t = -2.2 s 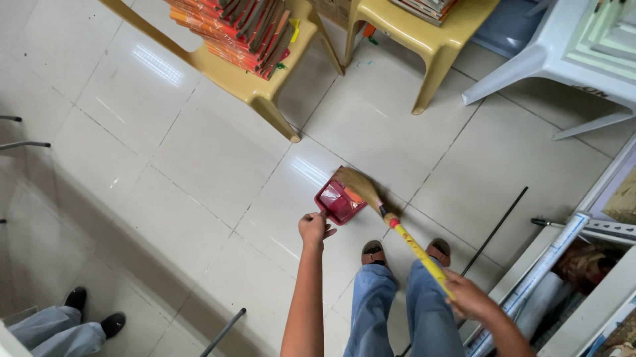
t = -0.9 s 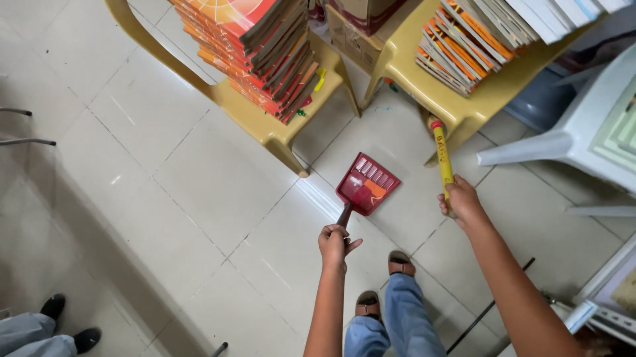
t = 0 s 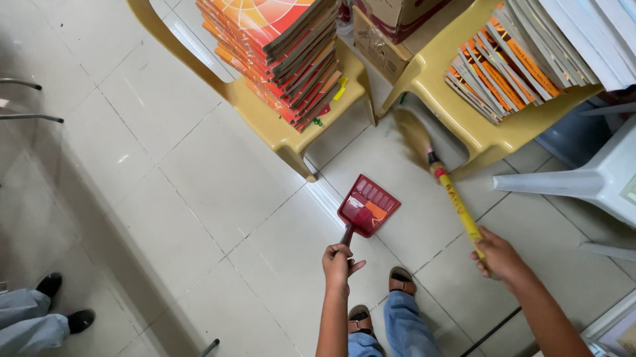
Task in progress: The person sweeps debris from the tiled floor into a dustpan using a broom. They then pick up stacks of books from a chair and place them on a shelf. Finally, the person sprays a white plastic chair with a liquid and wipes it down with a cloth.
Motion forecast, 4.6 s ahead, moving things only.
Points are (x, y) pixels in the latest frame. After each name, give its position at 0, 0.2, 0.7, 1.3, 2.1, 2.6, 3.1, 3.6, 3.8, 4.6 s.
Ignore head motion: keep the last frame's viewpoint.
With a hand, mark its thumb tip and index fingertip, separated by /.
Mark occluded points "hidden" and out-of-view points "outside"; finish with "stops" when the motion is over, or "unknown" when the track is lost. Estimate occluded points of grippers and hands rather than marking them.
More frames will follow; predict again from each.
red long-handled dustpan: (366, 209) (359, 219) (334, 237) (320, 252) (318, 260) (318, 281) (325, 285) (329, 297) (321, 301) (316, 316)
straw broom with yellow handle: (440, 175) (452, 162) (407, 222) (432, 182) (400, 252) (430, 263) (404, 303) (491, 313) (472, 326) (411, 355)
left hand: (347, 253)/(347, 248) (340, 258)/(340, 253) (321, 276)/(321, 270) (305, 281)/(305, 278) (307, 288)/(305, 285) (307, 304)/(304, 300) (314, 308)/(311, 306) (306, 329)/(304, 326) (296, 337)/(293, 334) (290, 335)/(286, 337)
right hand: (477, 239)/(481, 224) (469, 220)/(475, 206) (450, 275)/(449, 259) (453, 247)/(462, 230) (471, 336)/(470, 317) (448, 333)/(453, 317) outside outside outside outside

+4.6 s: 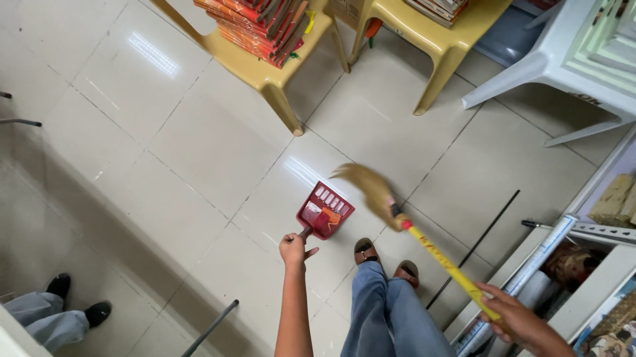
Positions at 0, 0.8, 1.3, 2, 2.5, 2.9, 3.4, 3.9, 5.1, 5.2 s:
red long-handled dustpan: (323, 213) (354, 187) (342, 190) (320, 196) (321, 145) (320, 120) (316, 119) (308, 110) (292, 159) (291, 159)
straw broom with yellow handle: (410, 229) (387, 200) (448, 182) (385, 184) (333, 84) (336, 51) (334, 59) (322, 68) (357, 145) (345, 159)
left hand: (302, 233)/(299, 236) (344, 200)/(341, 199) (315, 214)/(311, 211) (299, 223)/(296, 221) (305, 189)/(304, 190) (316, 164)/(313, 166) (317, 163)/(313, 165) (313, 154)/(309, 154) (280, 183)/(278, 186) (279, 183)/(277, 186)
right hand: (481, 291)/(474, 284) (423, 240)/(424, 233) (502, 246)/(505, 233) (433, 247)/(437, 231) (363, 131)/(366, 117) (341, 74)/(343, 51) (352, 74)/(350, 68) (344, 81)/(338, 70) (391, 182)/(393, 182) (395, 188)/(395, 190)

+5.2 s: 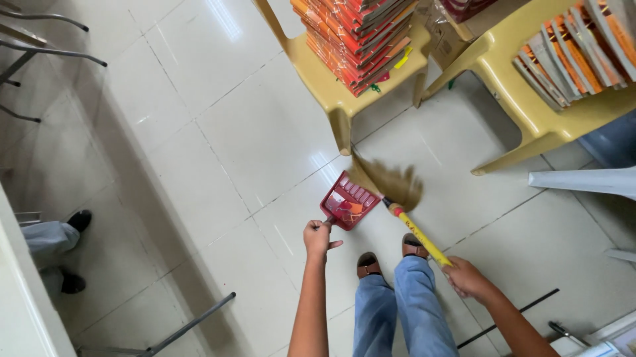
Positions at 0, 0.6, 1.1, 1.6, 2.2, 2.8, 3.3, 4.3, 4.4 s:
red long-handled dustpan: (348, 202) (335, 223) (329, 226) (322, 228) (308, 239) (285, 235) (297, 236) (428, 221) (429, 211)
straw broom with yellow handle: (399, 213) (477, 190) (406, 248) (426, 211) (366, 219) (216, 222) (326, 191) (471, 157) (496, 149)
left hand: (328, 223)/(325, 225) (315, 240)/(312, 243) (311, 242)/(309, 245) (304, 253)/(302, 254) (279, 294)/(278, 294) (262, 311)/(260, 307) (274, 283)/(272, 282) (387, 253)/(385, 252) (389, 248)/(387, 246)
right hand: (445, 266)/(443, 265) (499, 255)/(509, 239) (481, 308)/(477, 296) (453, 267)/(458, 258) (420, 291)/(423, 274) (255, 237)/(255, 237) (363, 216)/(356, 218) (495, 214)/(491, 216) (503, 198)/(498, 200)

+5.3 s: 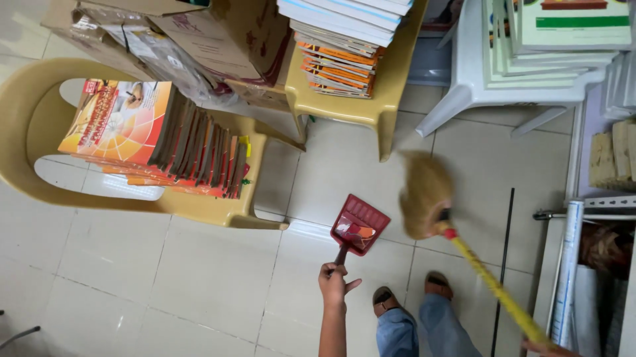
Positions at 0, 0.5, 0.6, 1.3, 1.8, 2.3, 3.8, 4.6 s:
red long-handled dustpan: (358, 228) (420, 184) (423, 177) (431, 170) (412, 201) (401, 208) (384, 229) (368, 256)
straw broom with yellow handle: (452, 236) (528, 135) (521, 126) (510, 173) (480, 162) (442, 127) (436, 237) (474, 248)
left hand: (342, 270)/(340, 269) (394, 231)/(391, 230) (402, 225)/(398, 224) (411, 222)/(407, 222) (403, 246)/(399, 247) (391, 258)/(387, 258) (380, 258)/(376, 258) (359, 287)/(356, 288)
right hand: (526, 333)/(523, 339) (540, 166)/(535, 182) (529, 145)/(526, 158) (548, 229)/(558, 235) (545, 216)/(537, 227) (464, 160)/(469, 160) (495, 277)/(506, 295) (510, 299)/(516, 288)

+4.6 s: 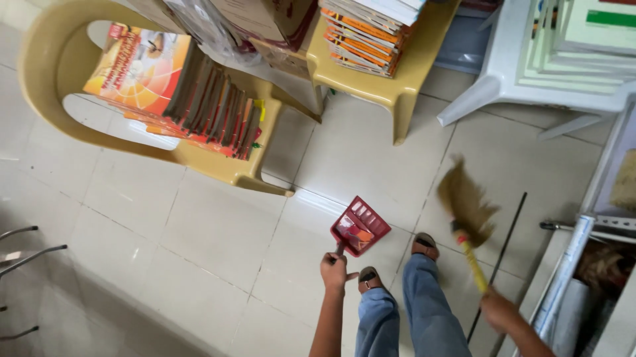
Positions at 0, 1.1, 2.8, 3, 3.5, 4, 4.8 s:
red long-handled dustpan: (358, 229) (336, 235) (309, 262) (326, 270) (335, 276) (320, 276) (316, 299)
straw broom with yellow handle: (463, 239) (419, 240) hidden (460, 296) (406, 289) (394, 354) (384, 300)
left hand: (343, 255)/(340, 256) (321, 264)/(319, 265) (297, 302)/(293, 302) (311, 302)/(306, 301) (314, 307)/(311, 308) (294, 333)/(291, 334) (284, 352)/(281, 354)

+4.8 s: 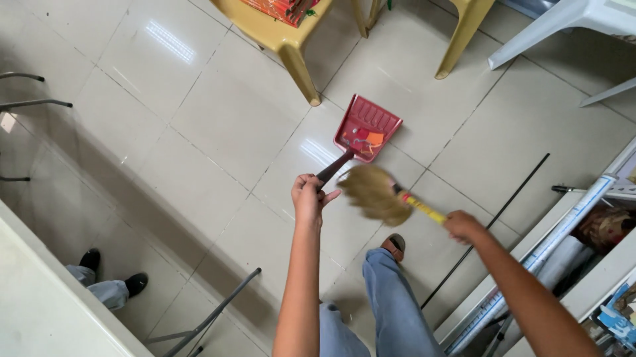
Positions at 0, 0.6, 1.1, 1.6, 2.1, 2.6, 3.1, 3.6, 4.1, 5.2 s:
red long-handled dustpan: (364, 134) (352, 113) (370, 113) (371, 106) (359, 106) (351, 110) (352, 110) (351, 107) (352, 97) (358, 31)
straw broom with yellow handle: (402, 196) (444, 182) (501, 218) (418, 175) (485, 141) (412, 161) (472, 160) (426, 159) (419, 113) (434, 31)
left hand: (317, 181)/(314, 181) (321, 155)/(317, 154) (339, 129)/(337, 129) (355, 118)/(352, 118) (332, 132)/(329, 132) (332, 124)/(328, 125) (324, 121)/(320, 121) (329, 120)/(322, 122) (331, 115)/(327, 115) (345, 58)/(341, 61)
right hand: (444, 225)/(444, 227) (487, 261)/(487, 255) (505, 277)/(503, 279) (436, 229)/(438, 225) (516, 217)/(524, 212) (443, 213)/(446, 206) (517, 249)/(523, 241) (459, 217)/(467, 213) (453, 189)/(458, 181) (490, 77)/(491, 66)

